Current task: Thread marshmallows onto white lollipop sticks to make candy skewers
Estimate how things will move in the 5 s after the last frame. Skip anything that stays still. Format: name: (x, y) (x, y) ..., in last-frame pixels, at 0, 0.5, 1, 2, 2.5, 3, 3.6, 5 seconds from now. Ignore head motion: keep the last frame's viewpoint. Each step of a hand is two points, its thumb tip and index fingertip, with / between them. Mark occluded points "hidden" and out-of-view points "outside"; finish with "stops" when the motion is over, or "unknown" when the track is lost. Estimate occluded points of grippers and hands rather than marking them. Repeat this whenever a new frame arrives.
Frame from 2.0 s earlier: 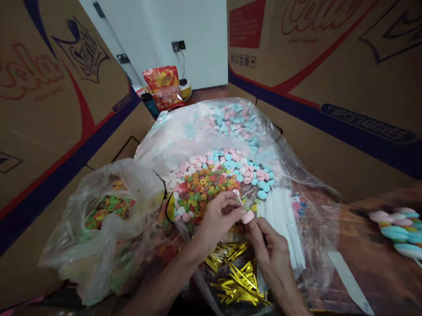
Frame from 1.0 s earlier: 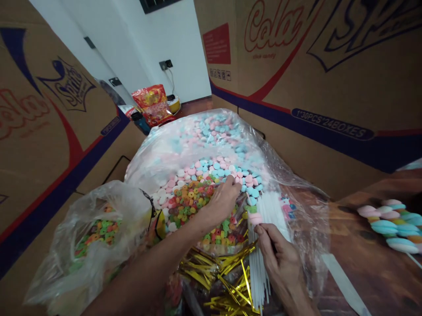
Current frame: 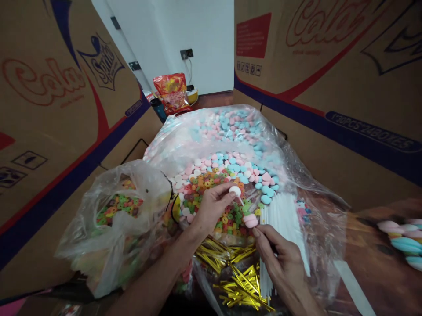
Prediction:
candy skewer with pink marshmallow: (251, 220) (248, 222) (247, 216) (296, 212) (295, 212) (293, 212) (287, 213) (258, 229)
white marshmallow: (235, 191) (236, 200) (242, 200) (294, 197) (293, 197) (291, 199) (285, 199) (253, 221)
green gummy ring: (247, 211) (244, 212) (261, 210) (295, 205) (294, 205) (291, 205) (287, 206) (256, 226)
left hand: (238, 193)/(240, 185) (236, 201)/(240, 197) (238, 203)/(244, 196) (266, 184)/(262, 187) (277, 198)/(279, 198) (258, 182)/(258, 182) (244, 205)/(245, 211) (253, 213)/(245, 205)
right hand: (255, 232)/(249, 233) (252, 230)/(253, 244) (249, 223)/(251, 238) (298, 220)/(289, 226) (298, 221)/(290, 227) (294, 222)/(287, 227) (289, 225)/(282, 224) (263, 238)/(259, 245)

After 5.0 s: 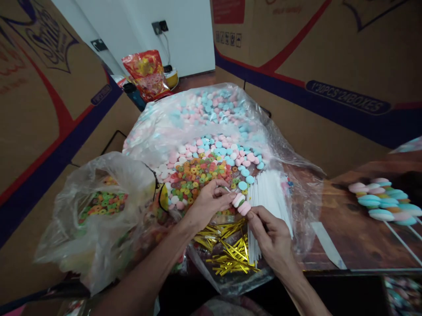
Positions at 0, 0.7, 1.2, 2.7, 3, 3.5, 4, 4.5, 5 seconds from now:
candy skewer with pink marshmallow: (243, 206) (270, 196) (270, 195) (242, 204) (242, 204) (239, 202) (238, 200) (268, 200) (319, 204)
white marshmallow: (238, 199) (267, 186) (267, 185) (238, 194) (238, 194) (236, 194) (236, 194) (262, 192) (312, 194)
blue marshmallow: hidden hidden (247, 169) (229, 179) (228, 179) (233, 181) (237, 186) (256, 182) (305, 184)
green gummy ring: (241, 204) (269, 192) (269, 191) (241, 200) (241, 200) (238, 199) (251, 198) (265, 197) (316, 199)
orange gummy ring: (233, 194) (267, 179) (266, 178) (234, 188) (234, 188) (233, 188) (246, 187) (260, 187) hidden
left hand: (237, 192)/(230, 186) (242, 181)/(247, 181) (245, 176)/(250, 178) (229, 177)/(230, 171) (230, 177)/(229, 170) (230, 184)/(234, 176) (232, 186)/(238, 182) (254, 180)/(258, 172) (250, 175)/(258, 175)
right hand: (247, 213)/(244, 220) (275, 206)/(270, 213) (274, 206)/(270, 213) (246, 214)/(243, 221) (246, 214)/(244, 222) (242, 211)/(243, 223) (239, 206)/(239, 219) (278, 211)/(272, 213) unknown

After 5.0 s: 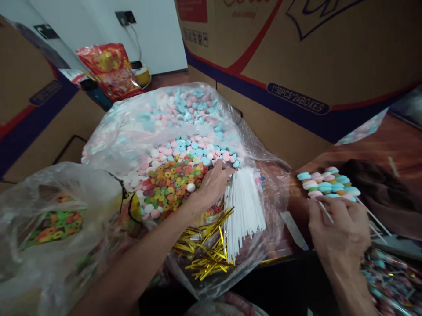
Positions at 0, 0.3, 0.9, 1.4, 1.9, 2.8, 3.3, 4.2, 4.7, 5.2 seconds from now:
candy skewer with pink marshmallow: (287, 198) (316, 197) stops
white marshmallow: (281, 188) (310, 186) stops
blue marshmallow: (275, 179) (304, 177) stops
white lollipop stick: hidden hidden hidden (243, 199) (234, 200) (219, 189) (214, 199) (205, 210) (207, 197) (238, 202)
blue marshmallow: hidden hidden hidden (213, 188) (227, 198) (207, 205) (197, 194) (195, 196) (211, 202) (236, 195)
green gummy ring: (284, 193) (314, 191) stops
left hand: (226, 176)/(234, 175) (218, 174)/(222, 170) (220, 175)/(228, 175) (213, 188)/(214, 190) (227, 198)/(230, 199) (208, 203)/(207, 204) (200, 194)/(200, 187) (197, 195)/(197, 189) (206, 203)/(212, 196) (209, 184)/(216, 185)

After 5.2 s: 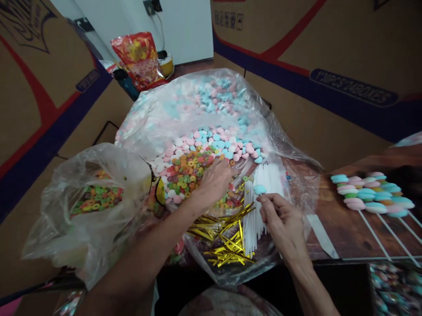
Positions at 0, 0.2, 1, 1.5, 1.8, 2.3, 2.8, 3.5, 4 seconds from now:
white lollipop stick: (262, 197) (263, 197) (263, 197) (264, 197) (264, 198) (264, 196) (264, 197) (264, 198) (271, 196)
blue marshmallow: (260, 190) (261, 190) (261, 191) (262, 190) (262, 190) (262, 190) (263, 190) (262, 191) (270, 189)
left hand: (230, 176)/(237, 177) (231, 175)/(237, 174) (233, 179)/(234, 179) (234, 179)/(232, 182) (234, 176)/(234, 180) (233, 160)/(232, 157) (240, 170)/(241, 174) (234, 201)/(236, 204) (241, 174)/(242, 176)
right hand: (262, 197)/(261, 206) (262, 197)/(260, 206) (265, 199)/(262, 208) (264, 198)/(261, 206) (265, 198)/(261, 207) (265, 199)/(262, 208) (266, 200)/(261, 207) (264, 200)/(260, 207) (272, 198)/(266, 202)

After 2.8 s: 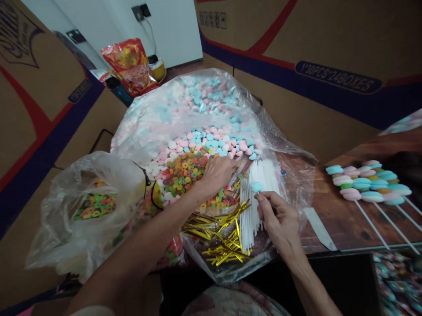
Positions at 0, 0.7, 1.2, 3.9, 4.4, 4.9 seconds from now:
white lollipop stick: (258, 194) (258, 194) (265, 192) hidden (150, 243) (158, 235)
blue marshmallow: (256, 187) (256, 188) (264, 185) hidden (141, 232) (152, 225)
clear bag of red gummies: (171, 248) (171, 248) (171, 248) (154, 249) (149, 266) (155, 259)
left hand: (234, 168)/(236, 173) (230, 200)/(232, 203) (235, 173)/(236, 175) (129, 237)/(137, 233) (141, 247)/(144, 244) (137, 243)/(140, 243)

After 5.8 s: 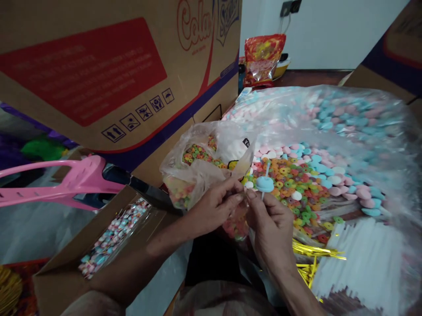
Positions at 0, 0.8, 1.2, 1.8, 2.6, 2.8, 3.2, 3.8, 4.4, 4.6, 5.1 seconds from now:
white lollipop stick: (263, 195) (274, 199) (282, 198) (265, 206) (333, 227) (333, 226) (336, 226) (344, 228) (351, 246) (345, 240) (338, 234)
blue marshmallow: (264, 184) (276, 188) (284, 186) (264, 195) (330, 218) (330, 217) (334, 217) (340, 219) (348, 236) (341, 230) (334, 223)
clear bag of red gummies: (237, 219) (244, 223) (243, 215) (225, 202) (231, 197) stops
small gummy ring: hidden hidden hidden hidden hidden hidden hidden hidden hidden (323, 201) (336, 205)
left hand: (246, 195)/(244, 200) (264, 201)/(267, 205) (245, 218)/(254, 220) (227, 189)/(229, 189) (287, 184)/(293, 183) (292, 185)/(296, 185) (298, 181)/(303, 182) (325, 194)/(321, 196) (316, 209)/(316, 215) (330, 203)/(327, 205) (346, 209)/(333, 204)
right hand: (248, 192)/(248, 208) (257, 197)/(253, 205) (263, 195)/(258, 199) (256, 202)/(253, 219) (338, 231)/(321, 228) (337, 230)/(321, 226) (341, 230)/(323, 227) (351, 233)/(330, 228) (362, 251)/(339, 243) (355, 248)/(331, 239) (345, 239)/(324, 233)

